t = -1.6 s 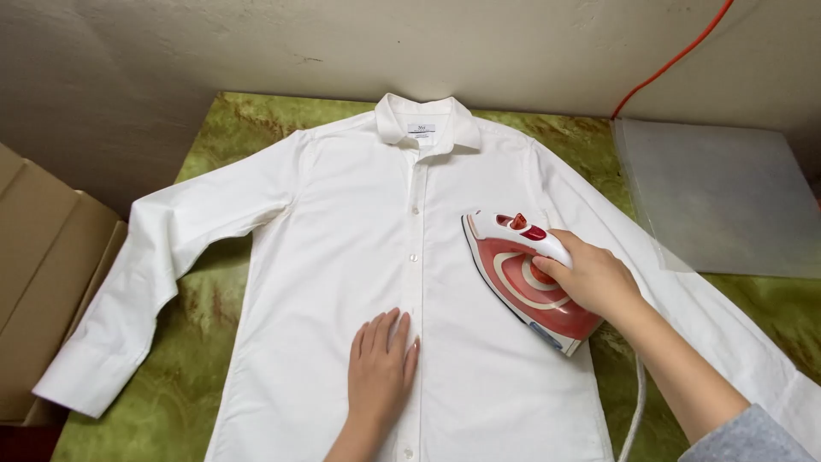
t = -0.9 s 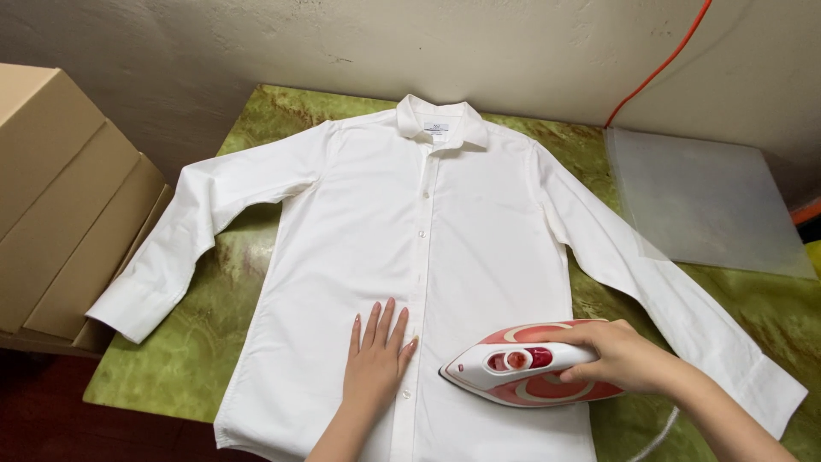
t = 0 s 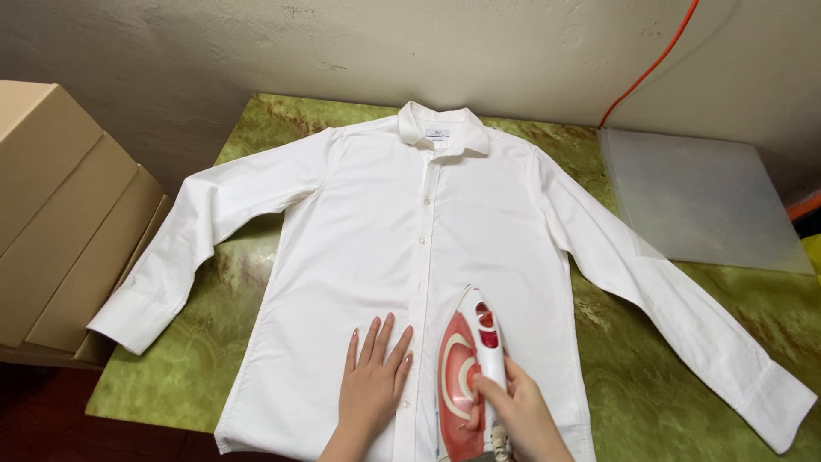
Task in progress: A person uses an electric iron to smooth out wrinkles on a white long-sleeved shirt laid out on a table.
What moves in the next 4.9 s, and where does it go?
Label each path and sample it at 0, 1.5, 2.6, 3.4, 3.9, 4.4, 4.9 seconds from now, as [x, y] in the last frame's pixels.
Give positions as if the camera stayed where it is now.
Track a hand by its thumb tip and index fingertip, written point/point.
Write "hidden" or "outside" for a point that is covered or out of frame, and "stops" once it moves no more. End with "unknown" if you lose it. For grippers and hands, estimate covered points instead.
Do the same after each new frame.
red and white electric iron: [472, 377] [543, 333] [493, 363] [545, 378] [546, 375] [549, 402] [554, 387]
left hand: [409, 359]/[411, 327] [416, 350]/[422, 319] [426, 355]/[426, 322] [426, 358]/[424, 324] [428, 359]/[425, 324] stops
right hand: [471, 375]/[467, 360] [557, 313]/[558, 336] [495, 345]/[488, 353] [558, 377]/[573, 334] [566, 362]/[583, 337] [565, 409]/[554, 352] [574, 371]/[584, 347]

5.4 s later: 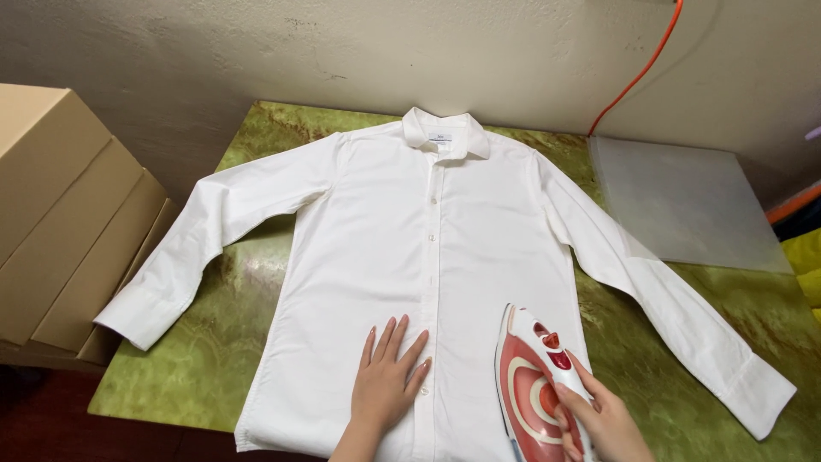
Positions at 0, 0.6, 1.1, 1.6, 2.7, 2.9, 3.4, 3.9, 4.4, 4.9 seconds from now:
red and white electric iron: [540, 386] [472, 393] [468, 369] [492, 398] [553, 412] [550, 409] [493, 410] [474, 405] [530, 395] [522, 393]
left hand: [427, 363]/[427, 333] [425, 362]/[426, 331] [426, 363]/[427, 331] [427, 362]/[428, 330] [428, 364]/[429, 332] [427, 363]/[428, 331] [426, 363]/[427, 330] [428, 363]/[429, 331] [427, 362]/[428, 331] [419, 360]/[407, 327]
right hand: [560, 388]/[565, 353] [480, 398]/[502, 358] [477, 356]/[496, 318] [500, 404]/[507, 356] [573, 413]/[583, 376] [569, 401]/[595, 378] [505, 415]/[512, 372] [482, 429]/[490, 359] [539, 399]/[565, 355] [529, 386]/[535, 375]

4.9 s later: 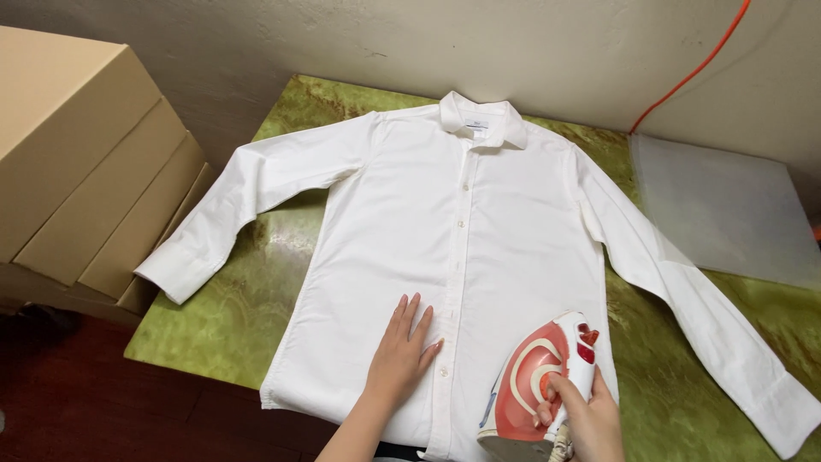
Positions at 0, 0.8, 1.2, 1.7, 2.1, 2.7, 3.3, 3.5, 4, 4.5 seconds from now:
red and white electric iron: [541, 385] [385, 307] [397, 313] [410, 319] [400, 344] [399, 294] [345, 310] [342, 302] [333, 303] [320, 320]
left hand: [439, 342]/[430, 308] [325, 337]/[287, 310] [327, 307]/[328, 300] [428, 304]/[415, 310] [411, 334]/[408, 321] [409, 272]/[405, 260] [346, 290]/[347, 295] [344, 286]/[338, 295] [337, 275]/[330, 294] [322, 294]/[316, 312]
right hand: [550, 377]/[558, 367] [379, 294]/[400, 253] [451, 291]/[447, 277] [453, 298]/[459, 269] stops

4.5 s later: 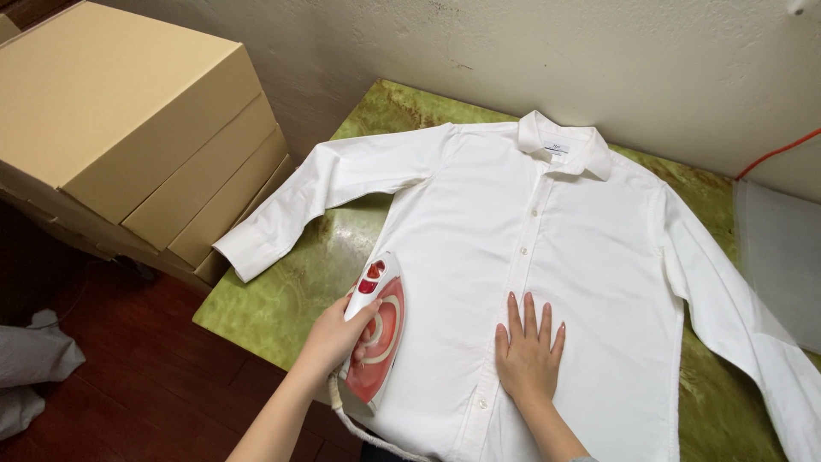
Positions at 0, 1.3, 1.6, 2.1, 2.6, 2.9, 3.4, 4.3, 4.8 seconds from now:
red and white electric iron: [371, 327] [453, 350] [446, 378] [457, 339] [451, 361] [457, 332] [435, 372] [383, 342] [374, 353]
left hand: [378, 303]/[369, 320] [470, 330]/[453, 349] [468, 360]/[446, 379] [478, 314]/[465, 329] [474, 339]/[457, 339] [476, 300]/[468, 317] [451, 349]/[438, 372] [387, 312]/[383, 346] [386, 346]/[377, 349]
right hand: [502, 329]/[513, 296] [500, 330]/[513, 297] [500, 330]/[512, 297] [500, 331]/[513, 299] [500, 334]/[511, 309] [497, 339]/[511, 308] [497, 340]/[511, 309] [489, 360]/[503, 322] [526, 411]/[530, 364]

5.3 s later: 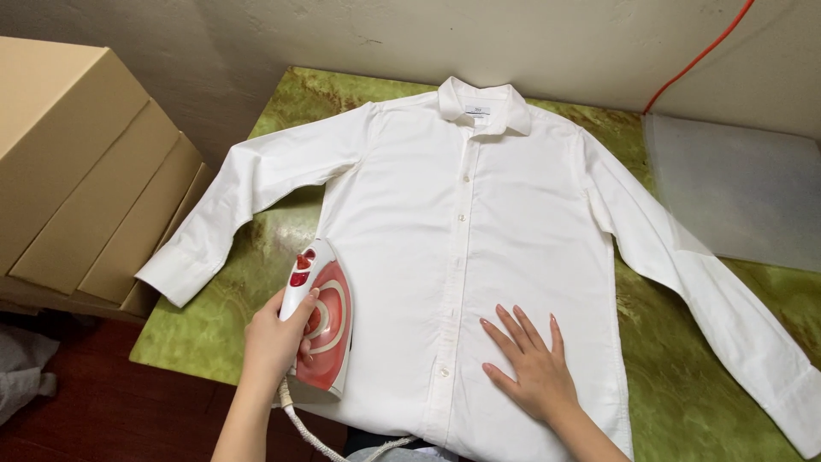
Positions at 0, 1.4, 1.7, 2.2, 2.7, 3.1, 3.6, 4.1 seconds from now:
red and white electric iron: [318, 317] [313, 340] [312, 340] [336, 340] [393, 336] [412, 328] [410, 357] [385, 362]
left hand: [316, 293]/[317, 303] [314, 315]/[308, 315] [305, 313]/[291, 315] [332, 317]/[320, 317] [400, 313]/[383, 304] [420, 305]/[401, 296] [423, 342]/[408, 330] [389, 342]/[384, 328]

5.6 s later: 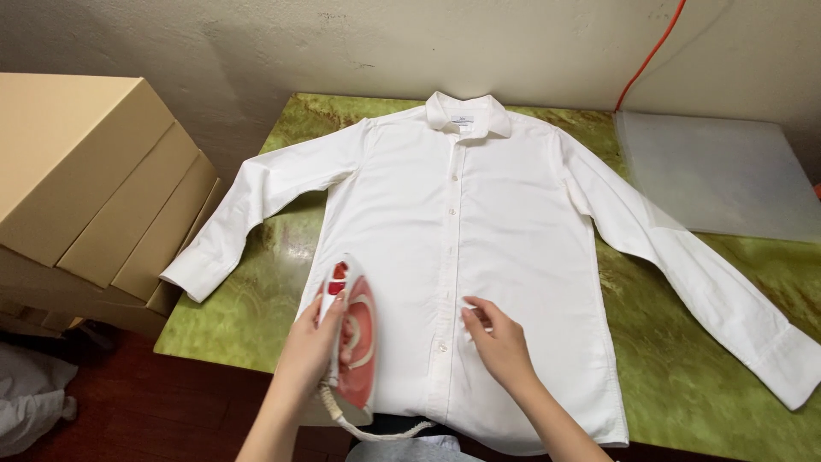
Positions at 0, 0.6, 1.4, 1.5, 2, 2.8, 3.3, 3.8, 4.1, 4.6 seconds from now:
red and white electric iron: [346, 334] [528, 344] [487, 316] [485, 309] [489, 348] [490, 342] [546, 336] [561, 345] [563, 325] [564, 326]
left hand: [345, 298]/[356, 304] [444, 310]/[446, 315] [442, 315]/[435, 322] [441, 315]/[434, 323] [439, 315]/[434, 321] [443, 326]/[444, 298] stops
right hand: [467, 312]/[463, 302] [528, 324]/[511, 328] [495, 282]/[496, 323] [493, 274]/[493, 316] [497, 319]/[506, 355] [496, 310]/[508, 365] [562, 305]/[568, 343] [570, 315]/[584, 348] [600, 289]/[585, 324] [591, 295]/[589, 331]

